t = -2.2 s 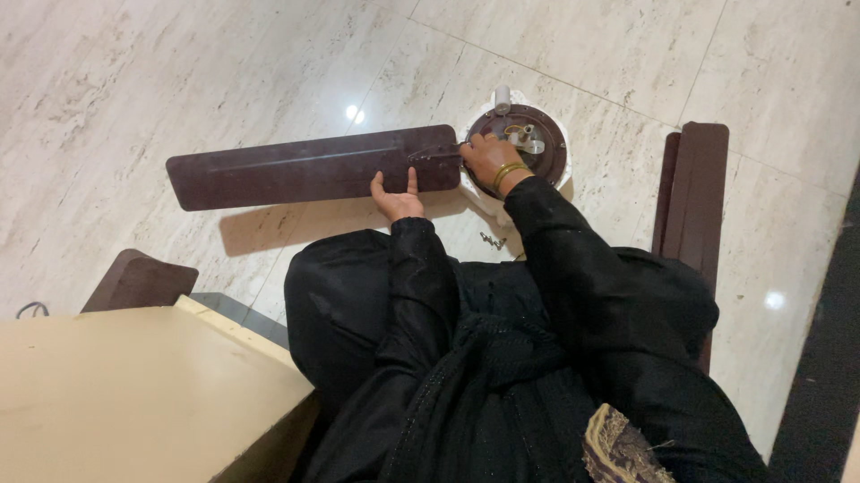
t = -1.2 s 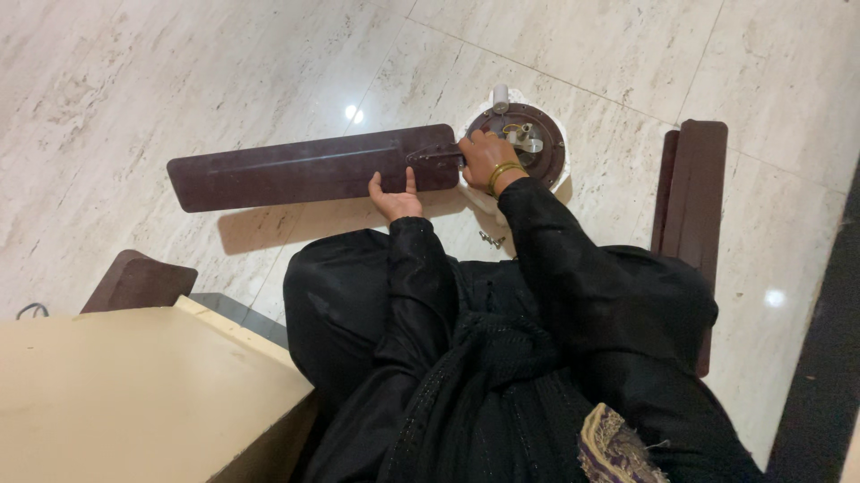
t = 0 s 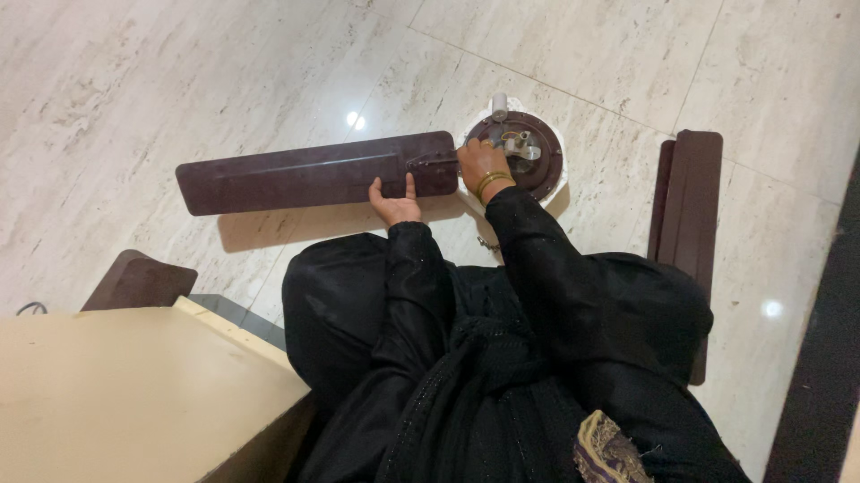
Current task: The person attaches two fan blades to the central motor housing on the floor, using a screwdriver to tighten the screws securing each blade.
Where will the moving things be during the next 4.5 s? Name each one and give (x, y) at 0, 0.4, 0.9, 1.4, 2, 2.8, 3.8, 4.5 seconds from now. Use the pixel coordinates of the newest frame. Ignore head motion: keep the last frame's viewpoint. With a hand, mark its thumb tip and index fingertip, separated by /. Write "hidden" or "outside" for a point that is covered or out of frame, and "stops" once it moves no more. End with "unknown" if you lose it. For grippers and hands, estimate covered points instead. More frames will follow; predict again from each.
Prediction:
yellow screwdriver: hidden hidden (537, 246) (539, 249) (502, 169) (490, 164) (480, 157) (476, 150)
right hand: (466, 161)/(465, 157) (466, 196)/(462, 177) (566, 209)/(574, 203) (546, 228)/(560, 222) (517, 171)/(522, 165) (504, 167)/(502, 146) (475, 142)/(488, 137) (474, 149)/(480, 142)

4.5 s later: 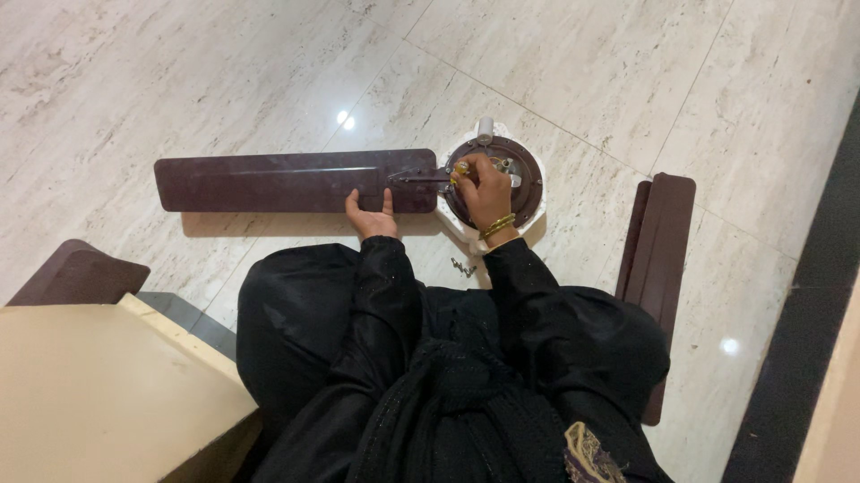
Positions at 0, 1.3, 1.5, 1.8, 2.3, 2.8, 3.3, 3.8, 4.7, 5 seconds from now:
yellow screwdriver: (458, 172) (469, 178) (475, 182) (463, 177) (461, 179) (458, 179) (457, 184) (461, 186) (453, 189) (451, 192)
left hand: (353, 191)/(355, 188) (353, 191)/(355, 187) (351, 192)/(356, 186) (353, 194)/(357, 188) (356, 196)/(359, 192) (356, 196)/(359, 192) (360, 197)/(361, 194) (352, 194)/(330, 204) (460, 197)/(447, 183) (458, 195)/(447, 184)
right hand: (456, 171)/(462, 165) (467, 173)/(477, 162) (481, 171)/(497, 162) (476, 180)/(470, 157) (459, 177)/(470, 171) (455, 186)/(458, 167) (449, 186)/(456, 173) (457, 188)/(462, 178) (455, 192)/(453, 178) (452, 196)/(453, 179)

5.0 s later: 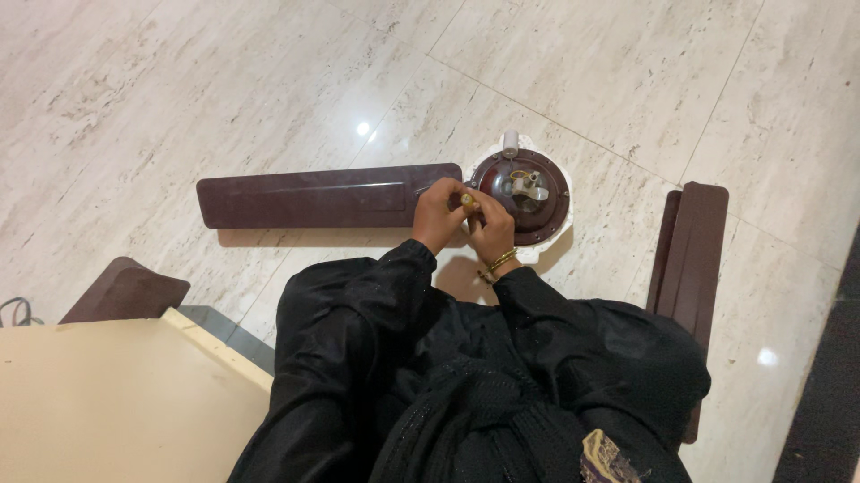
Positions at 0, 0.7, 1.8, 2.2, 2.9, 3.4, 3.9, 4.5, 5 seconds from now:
yellow screwdriver: (468, 201) (439, 153) (468, 166) (468, 165) (473, 163) (478, 151) (488, 158) (476, 155) (474, 165)
left hand: (475, 204)/(464, 193) (434, 154)/(431, 131) (465, 167)/(468, 140) (463, 168)/(467, 139) (473, 166)/(471, 148) (480, 155)/(477, 139) (488, 165)/(486, 146) (480, 161)/(478, 142) (486, 169)/(475, 150)
right hand: (469, 205)/(469, 188) (544, 191)/(559, 178) (535, 190)/(543, 180) stops

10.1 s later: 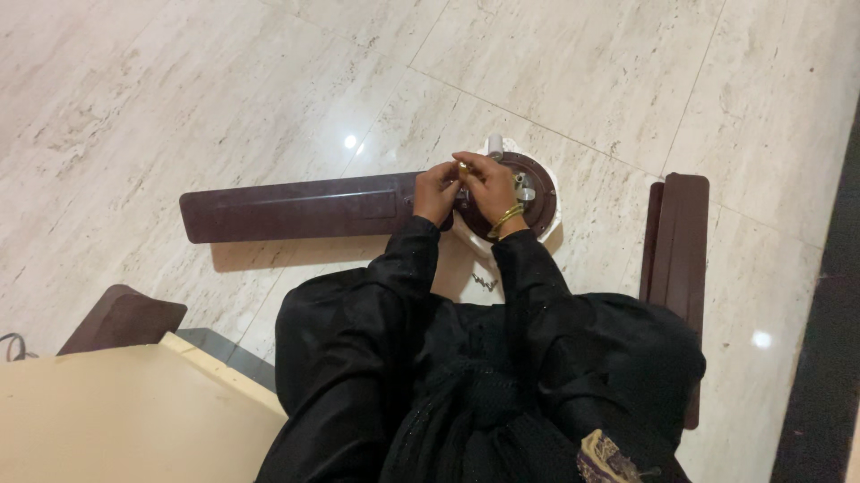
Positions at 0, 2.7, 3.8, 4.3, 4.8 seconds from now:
yellow screwdriver: (462, 170) hidden (495, 308) stops
brown fan blade: (680, 294) (680, 294) (673, 288) (672, 290) (710, 272)
left hand: (460, 180)/(461, 164) outside (472, 288)/(457, 258) (487, 262)/(481, 244) (478, 249)/(479, 238)
right hand: (465, 173)/(459, 153) (467, 315)/(459, 312) (671, 355)/(693, 371) (675, 350)/(695, 367) (710, 347)/(742, 351)

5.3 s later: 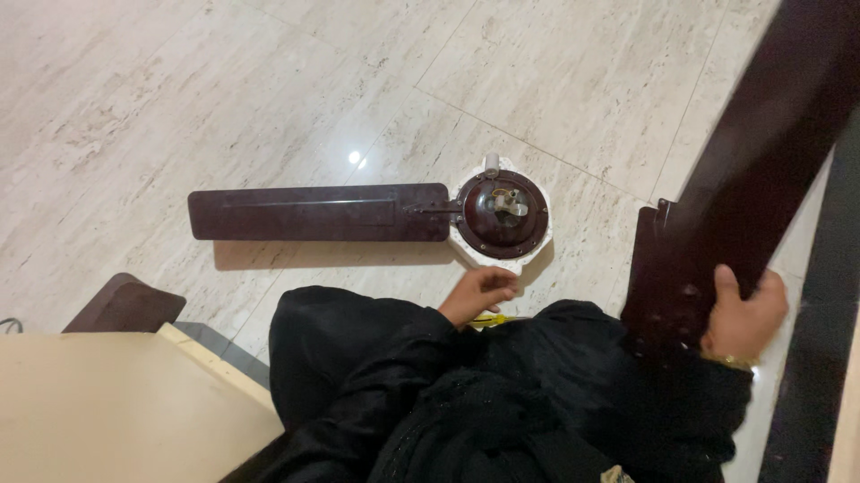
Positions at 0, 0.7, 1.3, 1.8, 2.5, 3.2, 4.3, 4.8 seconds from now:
brown fan blade: (755, 154) (599, 258) (575, 239) (608, 95) (554, 73) (553, 72) (498, 215) (498, 215)
left hand: (509, 293)/(514, 279) (518, 336)/(523, 299) (503, 276)/(505, 251) (483, 161)/(488, 149) (512, 165)/(506, 138) (502, 167)/(489, 137) (460, 377)/(460, 361) (443, 296)/(447, 288)
right hand: (720, 272)/(735, 268) (581, 258)/(575, 262) (544, 263)/(544, 237) (579, 174)/(587, 153) (547, 156)/(546, 139) (571, 181)/(576, 173) (502, 288)/(500, 283) (469, 309)/(473, 299)

